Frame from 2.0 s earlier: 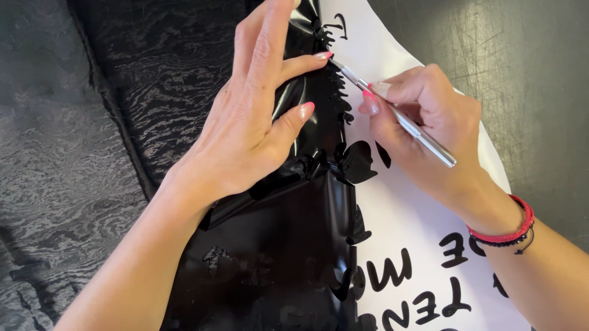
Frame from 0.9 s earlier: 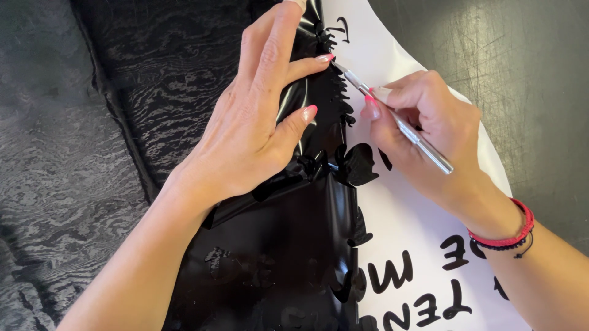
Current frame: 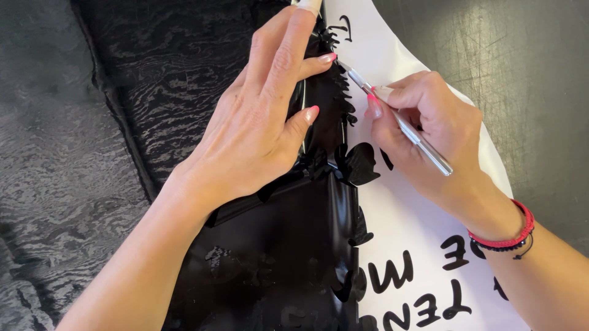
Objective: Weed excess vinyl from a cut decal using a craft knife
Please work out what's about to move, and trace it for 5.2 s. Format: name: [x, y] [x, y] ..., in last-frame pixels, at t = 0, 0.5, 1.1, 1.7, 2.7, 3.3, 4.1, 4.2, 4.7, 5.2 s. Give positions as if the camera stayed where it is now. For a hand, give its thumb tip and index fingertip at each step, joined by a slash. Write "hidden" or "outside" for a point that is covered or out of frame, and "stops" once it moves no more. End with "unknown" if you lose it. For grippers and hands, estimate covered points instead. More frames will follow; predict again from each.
silver craft knife: [395, 117] [391, 118] [385, 125] [382, 123] [380, 122] [377, 126] [378, 126] [379, 126] [381, 126] [399, 120]
left hand: [305, 112]/[314, 17] [307, 111]/[304, 0] [313, 106]/outside [314, 102]/[300, 1] [314, 103]/[300, 3] [312, 106]/[301, 3] [314, 104]/[286, 2] [316, 105]/[288, 4] [304, 107]/[281, 17] [298, 100]/[270, 13]
right hand: [376, 102]/[393, 112] [375, 103]/[391, 116] [373, 108]/[387, 118] [369, 107]/[381, 120] [369, 104]/[384, 121] [367, 105]/[372, 117] [365, 108]/[376, 120] [366, 108]/[377, 120] [369, 104]/[379, 118] [383, 102]/[400, 116]

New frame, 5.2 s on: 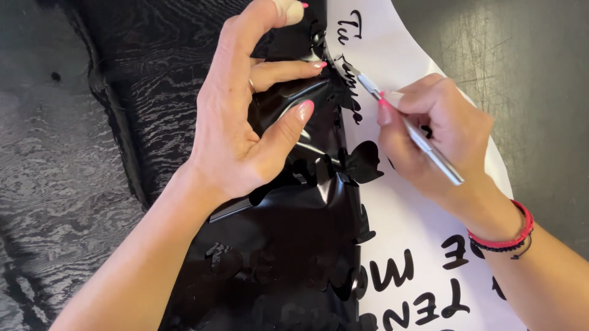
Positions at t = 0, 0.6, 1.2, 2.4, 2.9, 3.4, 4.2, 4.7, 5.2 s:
silver craft knife: [402, 120] [423, 101] [474, 83] [395, 56] [398, 59] [390, 65] [389, 72] [383, 74] [483, 48]
glossy black excess vinyl: [278, 198] [273, 199] [261, 206] [256, 212] [258, 212] [258, 212] [256, 213] [256, 214] [255, 209]
left hand: [306, 98]/[280, 9] [307, 97]/[290, 9] [296, 100]/[277, 8] [284, 107]/[274, 5] [288, 106]/[276, 5] [288, 104]/[276, 4] [287, 105]/[274, 4] [284, 107]/[274, 4] [288, 102]/[272, 4]
right hand: [387, 102]/[404, 117] [406, 80]/[415, 95] [453, 81]/[430, 62] [365, 72]/[361, 35] [367, 73]/[364, 40] [366, 77]/[349, 48] [373, 74]/[351, 58] [370, 70]/[346, 47] [482, 22]/[451, 20]

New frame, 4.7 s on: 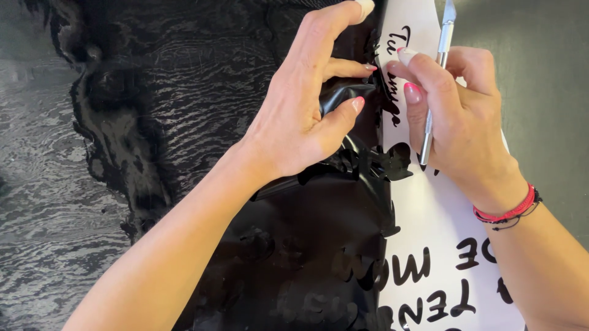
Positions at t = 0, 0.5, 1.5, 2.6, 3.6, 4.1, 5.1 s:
silver craft knife: [437, 83] [528, 69] [482, 96] [482, 98] [440, 96] [484, 93] [475, 132]
glossy black excess vinyl: [313, 197] [313, 192] [335, 180] [334, 181] [328, 184] [325, 183] [319, 175]
left hand: [348, 102]/[367, 11] [353, 98]/[366, 11] [371, 96]/[366, 16] [372, 95]/[367, 17] [360, 99]/[369, 19] [360, 99]/[367, 20] [343, 102]/[367, 3]
right hand: [424, 78]/[408, 56] [537, 47]/[497, 44] [447, 69]/[459, 89] [444, 70]/[453, 86] [432, 87]/[426, 58] [472, 76]/[453, 26] [515, 85]/[515, 70]

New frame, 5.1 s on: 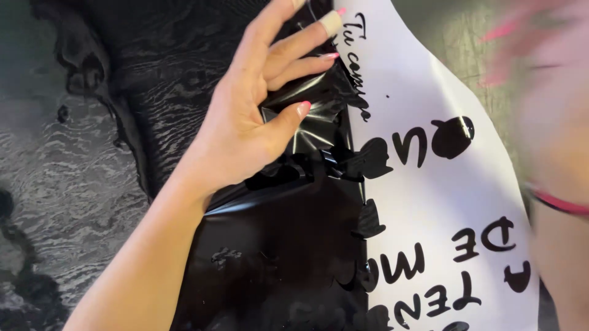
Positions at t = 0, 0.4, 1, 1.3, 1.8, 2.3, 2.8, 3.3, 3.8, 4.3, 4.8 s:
silver craft knife: [441, 123] [441, 136] [417, 140] [416, 140] [463, 150] [445, 128] [440, 131] [461, 144] [446, 142] [445, 143] [479, 122]
glossy black excess vinyl: [279, 189] [276, 199] [280, 194] [283, 193] [283, 197] [283, 197] [286, 198] [292, 202] [296, 201] [291, 202] [285, 200]
left hand: [299, 108]/[294, 5] [294, 114]/[297, 13] [296, 103]/[270, 7] [284, 106]/outside [291, 119]/[251, 9] [293, 106]/[243, 19] [292, 106]/[243, 31] [306, 120]/[282, 34] [310, 120]/[290, 34] [300, 113]/[272, 41] [294, 113]/[274, 24]
right hand: [499, 58]/[498, 42] [419, 134]/[396, 120] [414, 132]/[381, 127] [401, 136]/[377, 125] [471, 130]/[415, 110] [416, 100]/[417, 119] [406, 105]/[408, 122] [429, 109]/[431, 127] [413, 111]/[414, 125] [410, 113]/[417, 128] [454, 84]/[450, 98]

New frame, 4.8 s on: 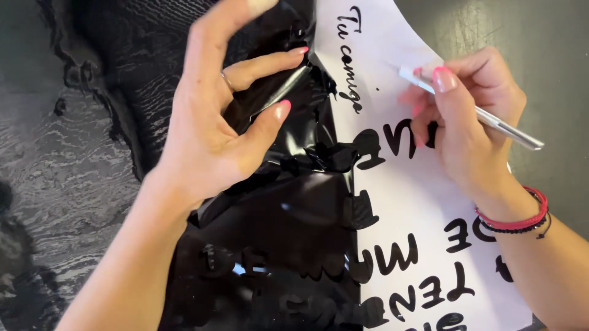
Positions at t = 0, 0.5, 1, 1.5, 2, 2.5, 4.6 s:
silver craft knife: [467, 108] [438, 92] [421, 96] [410, 98] [403, 102] [401, 102] outside
glossy black excess vinyl: [274, 182] [272, 186] [269, 185] [276, 182] [265, 187] [267, 187] [241, 207]
white decal backing sheet with black lettering: [421, 180] [421, 180] [421, 180] [422, 182] [420, 181] [421, 184] [410, 174]
left hand: [283, 97]/[260, 6] [279, 107]/[260, 10] [281, 108]/outside [300, 101]/outside [297, 102]/outside [280, 120]/outside [272, 121]/[249, 15]
right hand: [442, 70]/[439, 85] [419, 80]/[402, 50] [370, 131]/[385, 63] [364, 155]/[372, 78] [365, 155]/[367, 85] [356, 151]/[368, 83] outside

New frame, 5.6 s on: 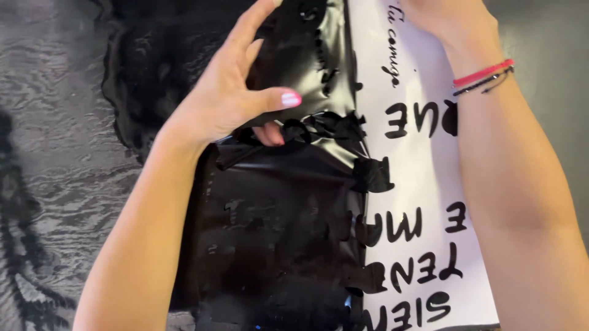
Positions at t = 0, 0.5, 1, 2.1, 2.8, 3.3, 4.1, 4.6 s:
silver craft knife: hidden hidden hidden [474, 135] [475, 134] [464, 137] [511, 144] [476, 155]
glossy black excess vinyl: [281, 165] [292, 151] [288, 162] [307, 163] [298, 167] [296, 167] [292, 174] [285, 170]
white decal backing sheet with black lettering: hidden hidden [441, 163] [445, 174] [440, 169] stops
left hand: [295, 93]/[280, 1] [295, 100]/[289, 20] [300, 105]/[304, 34] [308, 98]/[309, 37] [303, 99]/[298, 46] [309, 94]/[305, 61] [279, 83]/[266, 64] [279, 55]/[284, 32]

